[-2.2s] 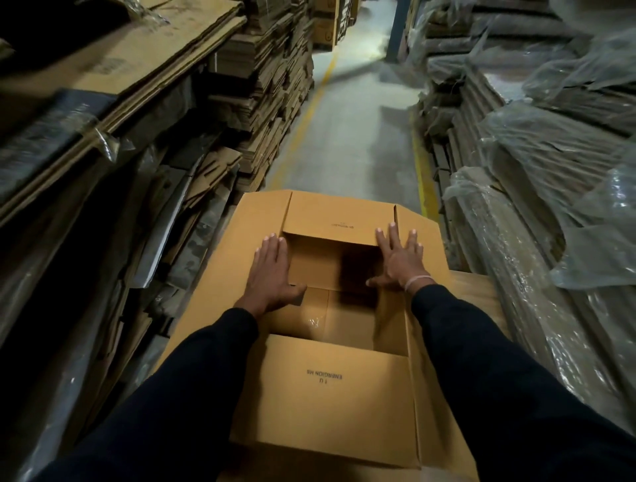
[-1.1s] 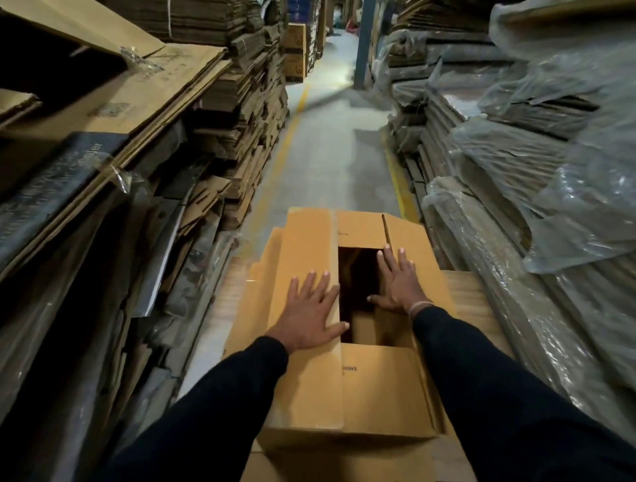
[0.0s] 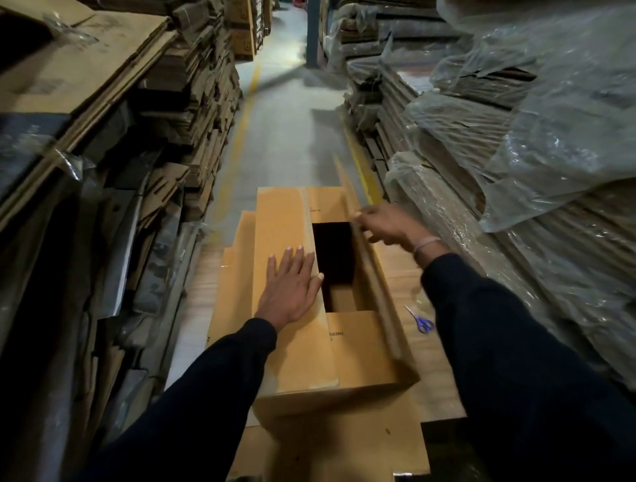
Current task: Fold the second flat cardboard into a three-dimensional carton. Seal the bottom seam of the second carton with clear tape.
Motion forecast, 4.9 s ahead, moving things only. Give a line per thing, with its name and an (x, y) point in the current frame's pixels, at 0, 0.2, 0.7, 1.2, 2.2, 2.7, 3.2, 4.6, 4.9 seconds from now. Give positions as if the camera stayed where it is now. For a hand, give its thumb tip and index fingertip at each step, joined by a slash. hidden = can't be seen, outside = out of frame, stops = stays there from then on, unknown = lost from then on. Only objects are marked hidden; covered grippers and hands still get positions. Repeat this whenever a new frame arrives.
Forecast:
brown cardboard carton: (323, 293) (319, 288) (323, 321) (324, 298) stops
roll of clear tape: (425, 301) (425, 301) (425, 301) (425, 301) (427, 302) (382, 263) (334, 276) (322, 258) (317, 254)
left hand: (319, 274)/(310, 251) (306, 272)/(294, 249) (324, 306)/(304, 274) (337, 294)/(330, 266) (339, 292)/(333, 263) (341, 270)/(333, 246) (330, 251)/(327, 251) (302, 189)/(300, 193) (302, 193)/(300, 198)
right hand: (357, 213)/(357, 222) (327, 272)/(336, 250) (332, 308)/(343, 277) (410, 293)/(406, 271) (427, 303)/(423, 303) (390, 242)/(386, 238) (333, 249)/(333, 246) (314, 229)/(322, 253) (307, 221)/(326, 253)

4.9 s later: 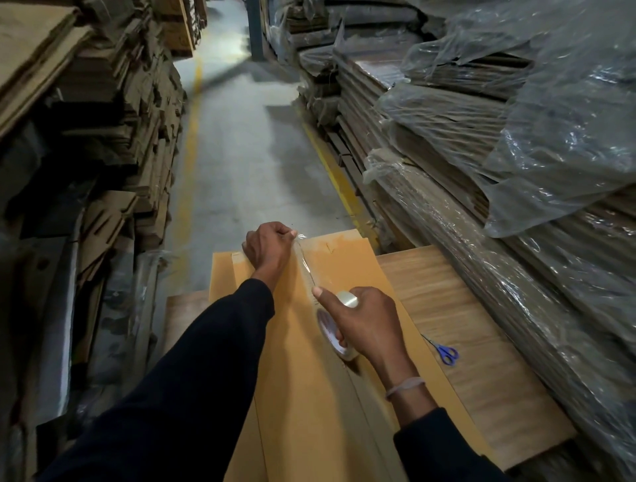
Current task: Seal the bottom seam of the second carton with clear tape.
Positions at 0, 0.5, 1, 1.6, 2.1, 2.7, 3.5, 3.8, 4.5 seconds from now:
roll of clear tape: (339, 325) (338, 324) (340, 327) (357, 361) (358, 360) (367, 387) (393, 418) (417, 475) outside
left hand: (293, 228)/(291, 235) (297, 234)/(277, 229) (293, 228)/(300, 235) (299, 238)/(303, 241) (304, 287)/(319, 263) (322, 332)/(339, 302) (349, 384)/(372, 347) (347, 380)/(373, 346) (363, 435)/(398, 406)
right hand: (320, 284)/(350, 321) (314, 284)/(348, 320) (313, 286)/(358, 321) (344, 314)/(355, 357) (357, 331)/(351, 354) (361, 352)/(356, 382) (389, 403)/(388, 416) (393, 423)/(410, 477) outside

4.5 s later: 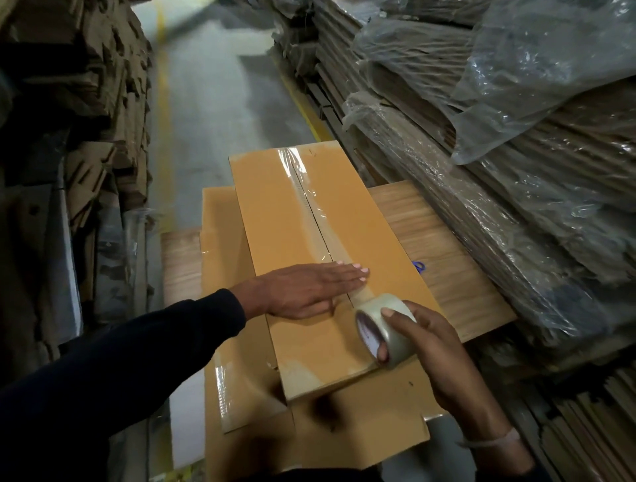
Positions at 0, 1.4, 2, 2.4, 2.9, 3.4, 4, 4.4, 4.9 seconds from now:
roll of clear tape: (386, 331) (377, 391) (368, 379) (372, 372) (384, 387) (385, 363) (390, 348) (388, 347) (393, 353)
small blue-handled scissors: (418, 266) (418, 266) (418, 266) (418, 266) (418, 266) (417, 266) (414, 265) (410, 268) (434, 280)
left hand: (336, 298)/(364, 275) (336, 364)/(387, 330) (332, 347)/(377, 306) (347, 366)/(350, 342) (384, 358)/(374, 350) (385, 340)/(377, 333) (388, 326)/(381, 321) (386, 327)/(380, 323) (393, 328)/(386, 322)
right hand: (386, 308)/(375, 325) (369, 348)/(367, 383) (360, 328)/(361, 371) (373, 365)/(359, 355) (390, 379)/(385, 380) (425, 299)/(413, 263) (428, 271)/(422, 269) (417, 274)/(421, 267) (438, 295)/(432, 279)

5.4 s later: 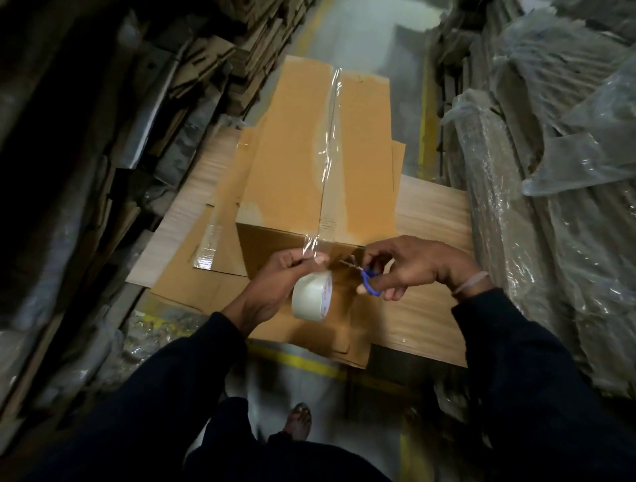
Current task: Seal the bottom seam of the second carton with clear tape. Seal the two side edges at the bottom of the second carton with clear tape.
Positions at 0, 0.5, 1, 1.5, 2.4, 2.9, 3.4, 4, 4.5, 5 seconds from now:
roll of clear tape: (312, 295) (316, 298) (315, 299) (273, 311) (210, 180) (212, 179) (214, 176) (215, 175) (216, 174) (212, 164)
small blue-handled scissors: (366, 276) (345, 260) (335, 258) (330, 274) (316, 322) (317, 321) (317, 321) (347, 319) (413, 306) (407, 304)
left hand: (323, 260)/(330, 262) (324, 265)/(329, 262) (324, 267)/(327, 264) (287, 282)/(288, 282) (273, 189)/(242, 162) (271, 191)/(243, 166) (272, 192)/(246, 167) (272, 189)/(245, 166) (271, 191)/(246, 167) (246, 178)/(242, 154)
right hand: (362, 291)/(367, 277) (346, 269)/(353, 259) (342, 271)/(344, 257) (340, 283)/(337, 274) (303, 316)/(324, 316) (299, 240)/(334, 241) (324, 244)/(340, 242) (332, 363)/(340, 329) (380, 320)/(404, 306) (396, 230)/(418, 203)

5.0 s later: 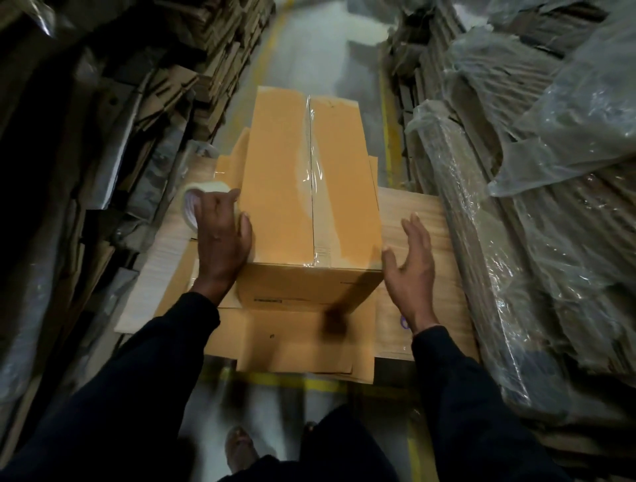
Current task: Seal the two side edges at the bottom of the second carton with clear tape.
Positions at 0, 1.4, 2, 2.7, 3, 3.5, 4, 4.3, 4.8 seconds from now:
roll of clear tape: (204, 206) (315, 260) (316, 261) (315, 256) (315, 257) (326, 253) (358, 259) (390, 259) (427, 264)
left hand: (238, 215)/(233, 192) (237, 253)/(231, 248) (231, 253)/(228, 250) (229, 256)/(234, 264) (213, 249)/(214, 247) (247, 244)/(239, 245) (244, 246)/(237, 248) stops
right hand: (390, 249)/(406, 221) (288, 256)/(318, 260) (278, 251)/(293, 225) (274, 247)/(295, 221) (275, 245)/(297, 222) (316, 237)/(329, 256) (347, 245)/(354, 258) (364, 249)/(373, 262) (398, 257)/(420, 268)

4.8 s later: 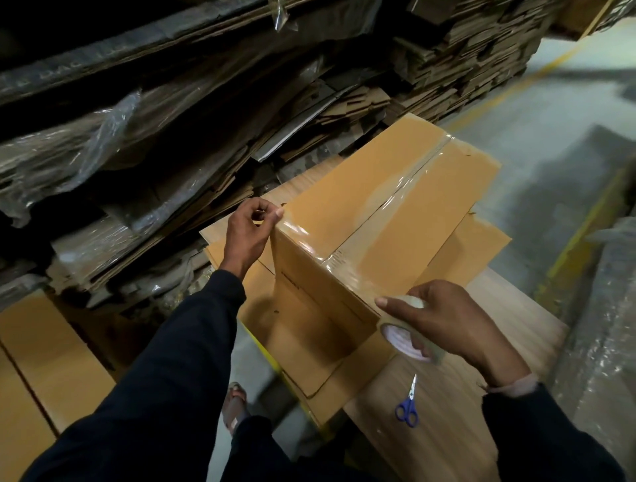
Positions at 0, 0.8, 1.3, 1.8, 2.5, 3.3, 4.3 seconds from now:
roll of clear tape: (410, 330) (409, 348) (404, 343) (396, 332) (398, 332) (403, 329) (406, 342)
left hand: (280, 212)/(275, 214) (281, 212)/(276, 214) (278, 233)/(276, 212) (262, 227)/(241, 199) (310, 250)/(313, 215) (355, 283)/(383, 265) (389, 310)/(400, 291)
right hand: (378, 295)/(405, 332) (377, 311)/(412, 343) (378, 312)/(404, 342) (370, 307)/(401, 332) (373, 303)/(402, 331) (373, 305)/(404, 324) (385, 308)/(414, 344)

